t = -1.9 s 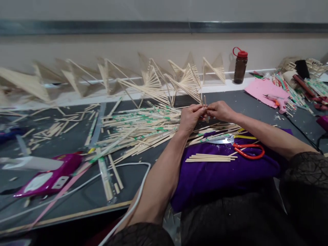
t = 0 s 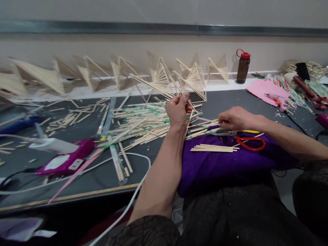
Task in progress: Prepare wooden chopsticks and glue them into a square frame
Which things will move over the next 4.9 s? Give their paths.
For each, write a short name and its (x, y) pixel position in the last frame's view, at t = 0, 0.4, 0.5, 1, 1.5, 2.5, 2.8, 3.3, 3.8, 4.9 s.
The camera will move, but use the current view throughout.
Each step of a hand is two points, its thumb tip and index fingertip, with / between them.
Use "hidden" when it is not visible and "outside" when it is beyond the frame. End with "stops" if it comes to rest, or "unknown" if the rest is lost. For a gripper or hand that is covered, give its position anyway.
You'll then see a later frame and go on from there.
small bunch of short wooden sticks: (187, 100) (168, 104) (165, 104) (166, 103) (171, 104) (207, 119) (210, 109) (215, 114) (228, 99) (214, 106)
short wooden stick: (189, 122) (189, 122) (189, 122) (187, 124) (196, 119) (214, 106) (217, 105) hidden hidden hidden
left hand: (188, 92)/(188, 99) (159, 89)/(165, 94) (155, 89)/(160, 94) (154, 89)/(162, 92) (163, 89)/(168, 96) (213, 114)/(214, 116) (215, 112)/(213, 116) (220, 114)/(219, 119) (211, 107)/(210, 106) (214, 109)/(215, 112)
right hand: (222, 124)/(222, 126) (215, 123)/(215, 126) (207, 120)/(207, 123) (196, 119)/(194, 120) (206, 114)/(206, 115) (215, 110)/(216, 111) (222, 95)/(221, 95) (213, 101)/(213, 104) (231, 91)/(231, 95) (212, 103)/(216, 106)

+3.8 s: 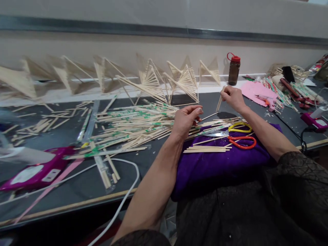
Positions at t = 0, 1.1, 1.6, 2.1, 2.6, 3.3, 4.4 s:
small bunch of short wooden sticks: (220, 100) (206, 108) (206, 113) (195, 108) (195, 110) (200, 106) (199, 107)
left hand: (202, 109)/(202, 108) (206, 111)/(207, 113) (210, 118)/(210, 122) (199, 105)/(197, 107) (199, 106)/(199, 108) (202, 106)/(206, 103) (201, 105)/(205, 105)
right hand: (222, 93)/(223, 97) (203, 105)/(208, 107) (203, 110)/(208, 113) (204, 118)/(206, 114) (203, 123)/(205, 118) (208, 123)/(213, 126) (212, 123)/(215, 126)

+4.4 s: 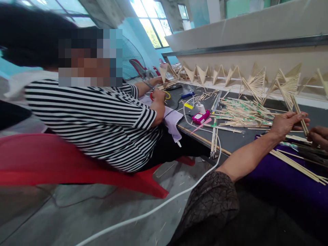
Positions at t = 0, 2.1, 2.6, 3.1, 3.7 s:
small bunch of short wooden sticks: (300, 115) (299, 107) (293, 109) (279, 101) (292, 106)
bunch of long wooden chopsticks: hidden hidden (296, 114) (301, 108) (302, 112)
left hand: (304, 114)/(310, 115) (309, 107)/(307, 109) (302, 104)/(298, 106) (287, 105)/(286, 107) (311, 115)/(304, 115)

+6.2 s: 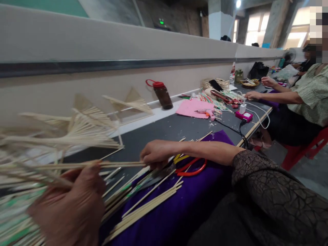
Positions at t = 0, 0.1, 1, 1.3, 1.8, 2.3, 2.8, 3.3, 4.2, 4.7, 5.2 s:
small bunch of short wooden sticks: hidden (43, 183) (75, 175) (71, 174) (67, 173) (81, 173) (81, 174) (96, 169) (158, 159) (147, 161) (148, 162)
bunch of long wooden chopsticks: (97, 165) (99, 165) (109, 164) (127, 138) (141, 128) (122, 162) (121, 162) (121, 150) hidden hidden hidden
right hand: (146, 162)/(148, 165) (147, 157)/(149, 160) (137, 173)/(137, 175) (140, 157)/(143, 158) (149, 146)/(152, 148) (138, 180)/(146, 178) (138, 180)/(143, 181) (139, 170)/(146, 170) unknown

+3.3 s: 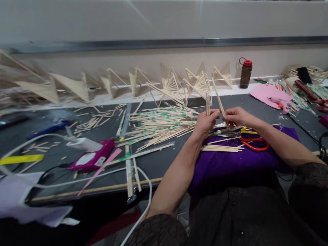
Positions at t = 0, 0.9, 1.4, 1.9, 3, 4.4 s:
small bunch of short wooden sticks: (208, 107) (238, 119) (235, 116) (235, 117) (235, 115) (229, 111)
left hand: (222, 111)/(220, 113) (237, 121)/(238, 125) (237, 118)/(236, 124) (237, 119)/(239, 120) (236, 118)/(238, 121) (229, 114)/(234, 117)

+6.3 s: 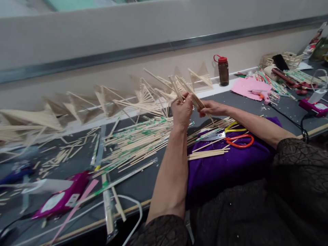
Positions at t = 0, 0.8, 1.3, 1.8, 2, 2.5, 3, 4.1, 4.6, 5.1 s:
small bunch of short wooden sticks: (177, 92) (190, 104) (190, 104) (192, 105) (193, 105) (180, 104) (166, 105) (168, 114) (166, 112) (201, 109)
bunch of long wooden chopsticks: (195, 99) (206, 104) (205, 101) (203, 102) (204, 101) (196, 97) (199, 99) (196, 108) (215, 90) (211, 101)
left hand: (195, 92)/(191, 98) (208, 105)/(207, 105) (208, 106)/(206, 103) (210, 107)/(208, 108) (210, 108)/(209, 106) (201, 102)/(198, 99) (185, 98)/(185, 100) (183, 106)/(180, 111) (183, 104)/(183, 108) (216, 114)/(212, 117)
right hand: (201, 113)/(200, 112) (205, 117)/(205, 117) (206, 113)/(204, 115) (207, 117)/(200, 114) (205, 115)/(198, 112) (207, 114)/(204, 113) (212, 115)/(210, 114) (212, 121)/(213, 120) (208, 101)/(212, 105) (201, 101)/(198, 107)

